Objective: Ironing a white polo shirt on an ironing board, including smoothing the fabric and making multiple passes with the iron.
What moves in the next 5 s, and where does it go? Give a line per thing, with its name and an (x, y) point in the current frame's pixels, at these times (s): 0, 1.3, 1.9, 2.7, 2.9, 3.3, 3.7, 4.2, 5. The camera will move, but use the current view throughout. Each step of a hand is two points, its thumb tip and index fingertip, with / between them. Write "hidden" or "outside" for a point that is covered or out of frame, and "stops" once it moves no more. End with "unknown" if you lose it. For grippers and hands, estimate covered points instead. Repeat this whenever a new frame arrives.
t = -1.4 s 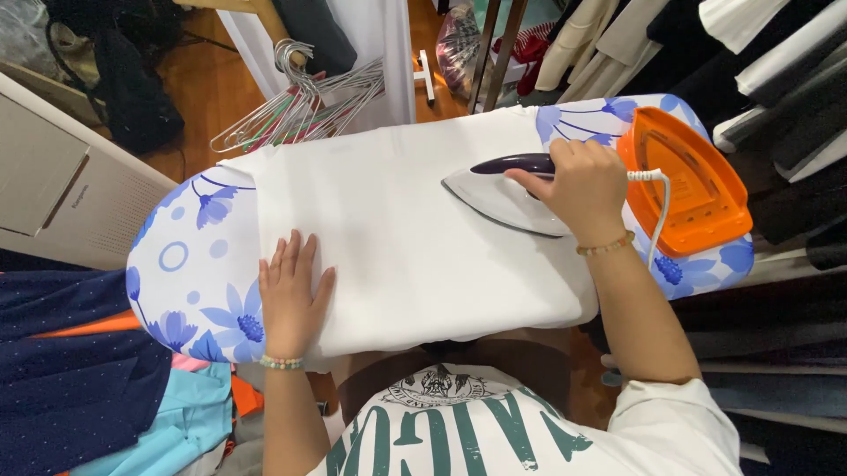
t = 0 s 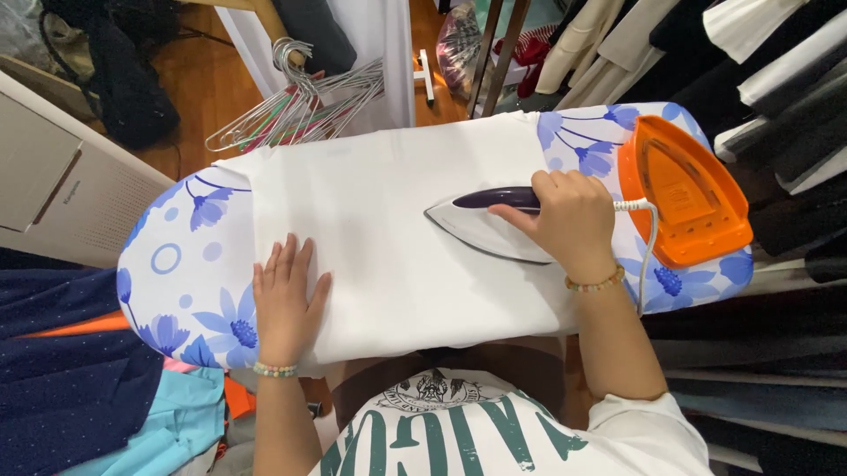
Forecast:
white and purple steam iron: (510, 222) (707, 203) (695, 187) (706, 189) (700, 187) (712, 189) stops
left hand: (329, 274)/(313, 245) (327, 274)/(316, 242) (328, 274)/(317, 242) (328, 274)/(317, 242) (328, 274)/(316, 242) (314, 277)/(289, 252) (282, 316)/(283, 309) (271, 276)/(275, 269) (243, 219)/(250, 200)
right hand: (494, 211)/(544, 204) (723, 176)/(770, 189) (709, 148)/(751, 166) (721, 153)/(768, 174) (721, 149)/(766, 170) (639, 204)/(669, 185) (567, 268)/(556, 271) (554, 226)/(543, 220) (525, 171)/(521, 161)

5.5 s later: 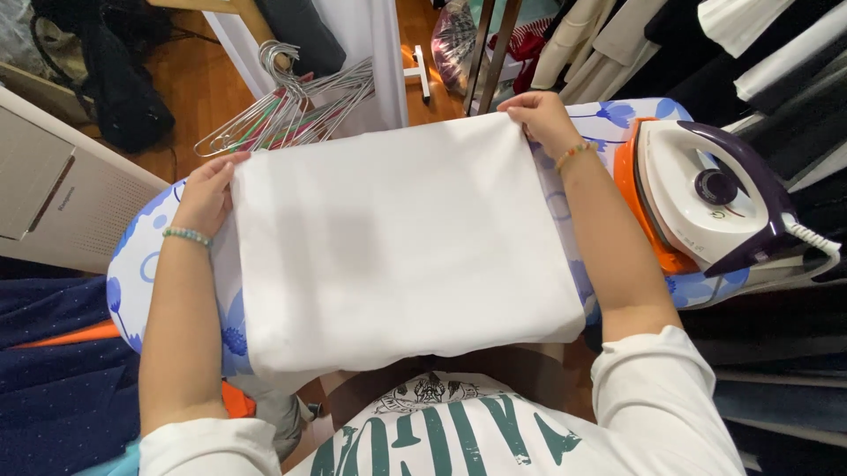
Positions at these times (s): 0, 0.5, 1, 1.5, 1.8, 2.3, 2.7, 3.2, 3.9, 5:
white and purple steam iron: (709, 193) (709, 193) (709, 193) (709, 193) (709, 193) (709, 193) (709, 193) (709, 193) (709, 193) (501, 137)
white polo shirt: (402, 245) (395, 237) (402, 242) (403, 245) (403, 241) (398, 225) stops
left hand: (230, 164)/(242, 153) (237, 137)/(246, 136) (242, 143)/(250, 138) (255, 208)/(262, 201) (258, 205)/(267, 191) (255, 178)/(255, 163) (252, 264)/(227, 250) (249, 310)/(242, 303) (242, 322)/(219, 305) (352, 273)/(335, 237)
right hand: (509, 112)/(501, 106) (506, 88)/(495, 91) (497, 107)/(507, 102) (515, 163)/(508, 146) (519, 150)/(509, 143) (509, 141)/(507, 125) (525, 214)/(535, 179) (565, 237)/(570, 215) (713, 204)/(742, 196) (529, 92)/(537, 94)

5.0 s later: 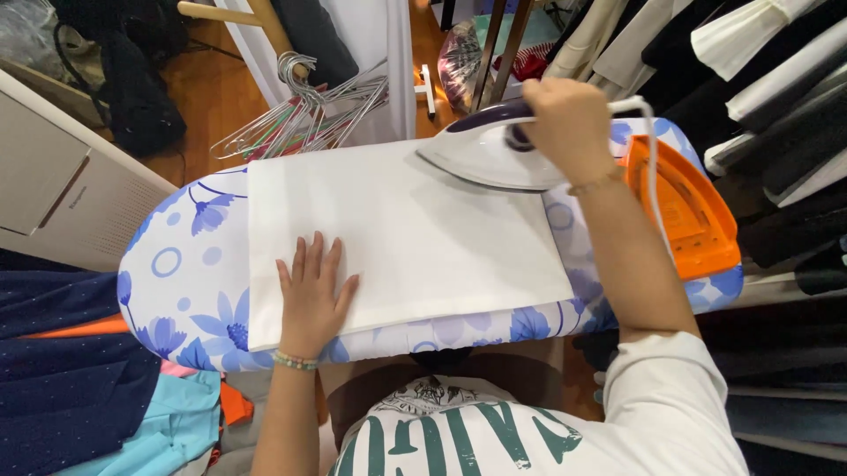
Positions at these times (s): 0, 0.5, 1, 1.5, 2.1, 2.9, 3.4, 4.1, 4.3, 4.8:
white and purple steam iron: (503, 149) (493, 161) (499, 145) (502, 146) (495, 161) (492, 149) (488, 154) (479, 168) (478, 170) (478, 177)
right hand: (530, 108)/(538, 110) (505, 127)/(508, 120) (529, 111)/(530, 113) (532, 105)/(533, 111) (522, 108)/(524, 123) (527, 114)/(521, 116) (510, 114)/(514, 114) (493, 122)/(500, 128) (495, 122)/(498, 127) (489, 127)/(496, 135)

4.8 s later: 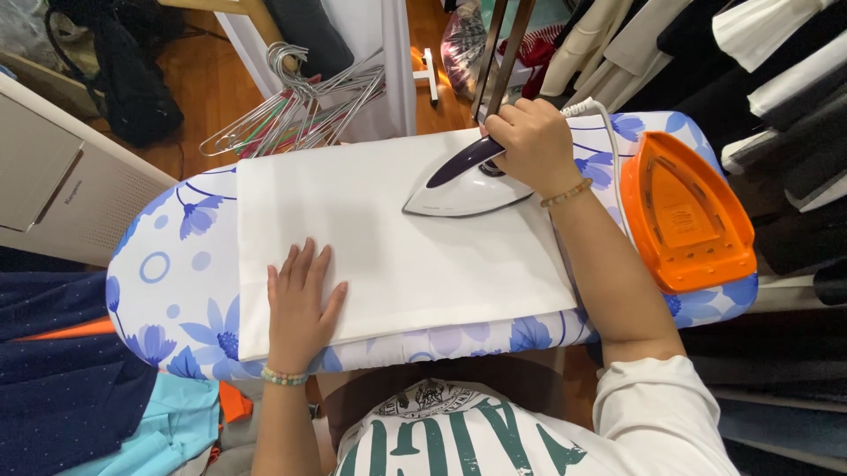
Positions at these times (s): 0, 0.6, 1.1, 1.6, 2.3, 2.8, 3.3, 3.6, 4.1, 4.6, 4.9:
white and purple steam iron: (478, 178) (478, 185) (476, 181) (473, 175) (474, 185) (479, 195) (478, 198) (478, 185) (473, 193) (473, 208) (475, 209)
right hand: (490, 125)/(498, 134) (488, 127)/(494, 138) (483, 120)/(509, 144) (488, 117)/(508, 141) (511, 130)/(509, 150) (502, 144)/(503, 153) (500, 152)/(503, 156) (501, 146)/(506, 147) (499, 144)/(501, 155) (495, 159)/(496, 168) (503, 163)/(501, 172)

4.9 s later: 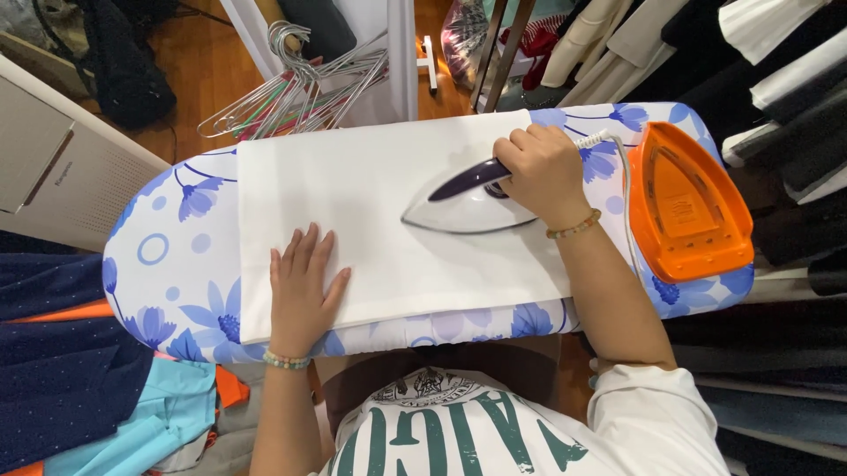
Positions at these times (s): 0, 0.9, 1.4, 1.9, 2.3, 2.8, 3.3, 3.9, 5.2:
white and purple steam iron: (479, 196) (476, 208) (465, 220) (457, 233) (452, 231) (455, 241) (455, 249) (456, 256) (484, 264)
right hand: (509, 149)/(506, 159) (506, 159)/(499, 168) (483, 166)/(488, 180) (475, 180)/(482, 194) (483, 193)/(479, 200) (492, 207)/(485, 215) (491, 215)/(485, 223) (491, 222)/(483, 230) (517, 220)/(509, 228)

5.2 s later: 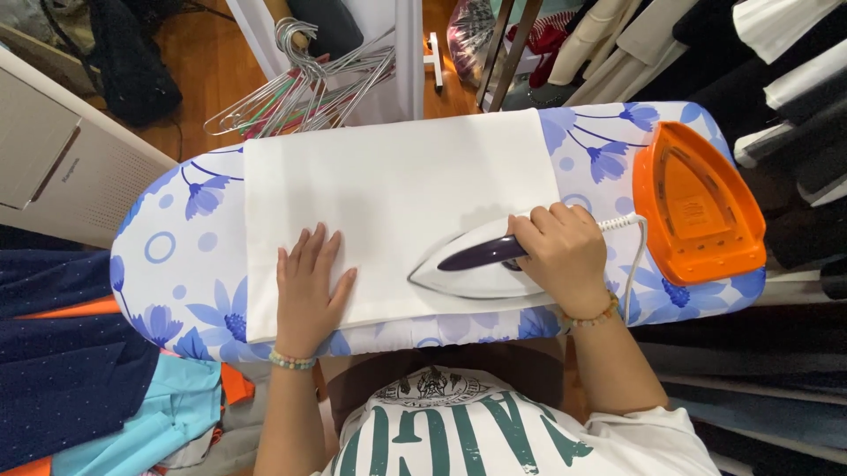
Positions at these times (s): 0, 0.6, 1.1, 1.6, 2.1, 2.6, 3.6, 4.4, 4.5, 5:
white and purple steam iron: (491, 264) (506, 261) (514, 247) (541, 230) (543, 255) (553, 262) (556, 281) (550, 272) stops
left hand: (355, 269)/(340, 236) (354, 270)/(340, 235) (354, 269)/(340, 235) (354, 269)/(341, 235) (354, 269)/(340, 235) (355, 269)/(341, 236) (355, 269)/(341, 235) (438, 321)/(441, 285) (436, 321)/(437, 288) (430, 328)/(430, 301)
right hand: (525, 221)/(517, 229) (533, 215)/(533, 227) (546, 202)/(550, 217) (588, 190)/(586, 201) (585, 214)/(580, 222) (586, 222)/(588, 231) (586, 238)/(593, 253) (588, 236)/(584, 244) (582, 237)/(585, 251) (577, 222)/(586, 248)

